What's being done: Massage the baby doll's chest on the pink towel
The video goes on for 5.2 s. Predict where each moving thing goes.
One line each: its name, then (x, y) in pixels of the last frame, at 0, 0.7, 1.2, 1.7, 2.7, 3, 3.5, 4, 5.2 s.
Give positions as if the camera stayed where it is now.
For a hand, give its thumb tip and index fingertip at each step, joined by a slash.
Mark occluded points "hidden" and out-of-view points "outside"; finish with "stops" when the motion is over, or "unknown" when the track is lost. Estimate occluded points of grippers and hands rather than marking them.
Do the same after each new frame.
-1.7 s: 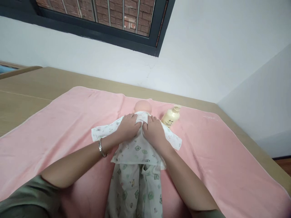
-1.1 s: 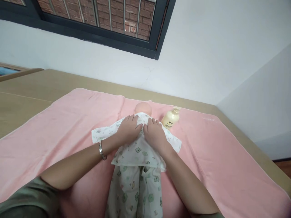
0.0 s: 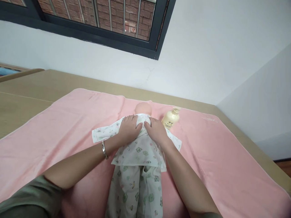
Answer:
left hand: (140, 122)/(139, 119) (140, 122)/(138, 117) (139, 121)/(139, 118) (137, 122)/(138, 118) (150, 100)/(157, 103) (160, 98)/(165, 104) (157, 98)/(166, 103) (148, 107)/(157, 113) (153, 130)/(146, 114)
right hand: (146, 120)/(147, 121) (146, 121)/(146, 120) (149, 120)/(152, 107) (147, 122)/(147, 114) (172, 114)/(171, 102) (176, 113)/(173, 103) (173, 111)/(172, 105) (167, 116)/(174, 104) (150, 128)/(150, 111)

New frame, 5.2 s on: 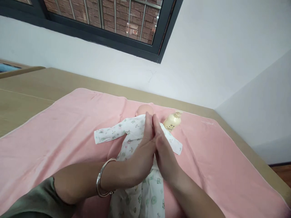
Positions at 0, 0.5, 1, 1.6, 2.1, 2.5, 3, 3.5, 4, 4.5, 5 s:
left hand: (158, 133)/(150, 117) (140, 119)/(143, 112) (148, 154)/(167, 142) (146, 110)/(152, 107) (139, 123)/(143, 119) (139, 123)/(142, 119) (139, 123)/(143, 118) (142, 125)/(141, 120) (143, 131)/(144, 121) (144, 129)/(143, 122) (141, 125)/(141, 121)
right hand: (156, 131)/(155, 115) (123, 184)/(145, 131) (144, 178)/(172, 141) (124, 204)/(138, 151) (144, 129)/(140, 121) (143, 131)/(142, 122) (144, 131)/(140, 122) (147, 127)/(151, 120) (149, 124)/(152, 119) (150, 126)/(149, 122) (148, 129)/(150, 123)

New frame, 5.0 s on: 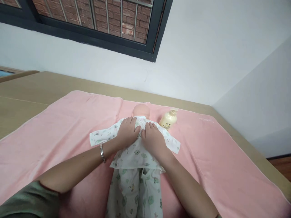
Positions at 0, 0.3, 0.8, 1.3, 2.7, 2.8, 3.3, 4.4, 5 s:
right hand: (144, 129)/(145, 123) (144, 124)/(148, 119) (144, 124)/(147, 119) (143, 126)/(146, 123) (144, 127)/(143, 131) (144, 126)/(144, 130) (145, 124)/(145, 126) (144, 124)/(146, 118) (142, 127)/(145, 120)

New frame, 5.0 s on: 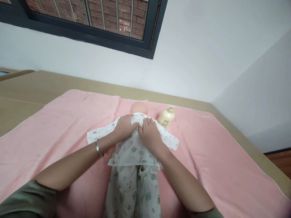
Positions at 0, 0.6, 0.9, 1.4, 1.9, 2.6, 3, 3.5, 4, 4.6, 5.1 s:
left hand: (136, 121)/(134, 117) (136, 121)/(135, 119) (137, 127)/(136, 118) (136, 123)/(134, 119) stops

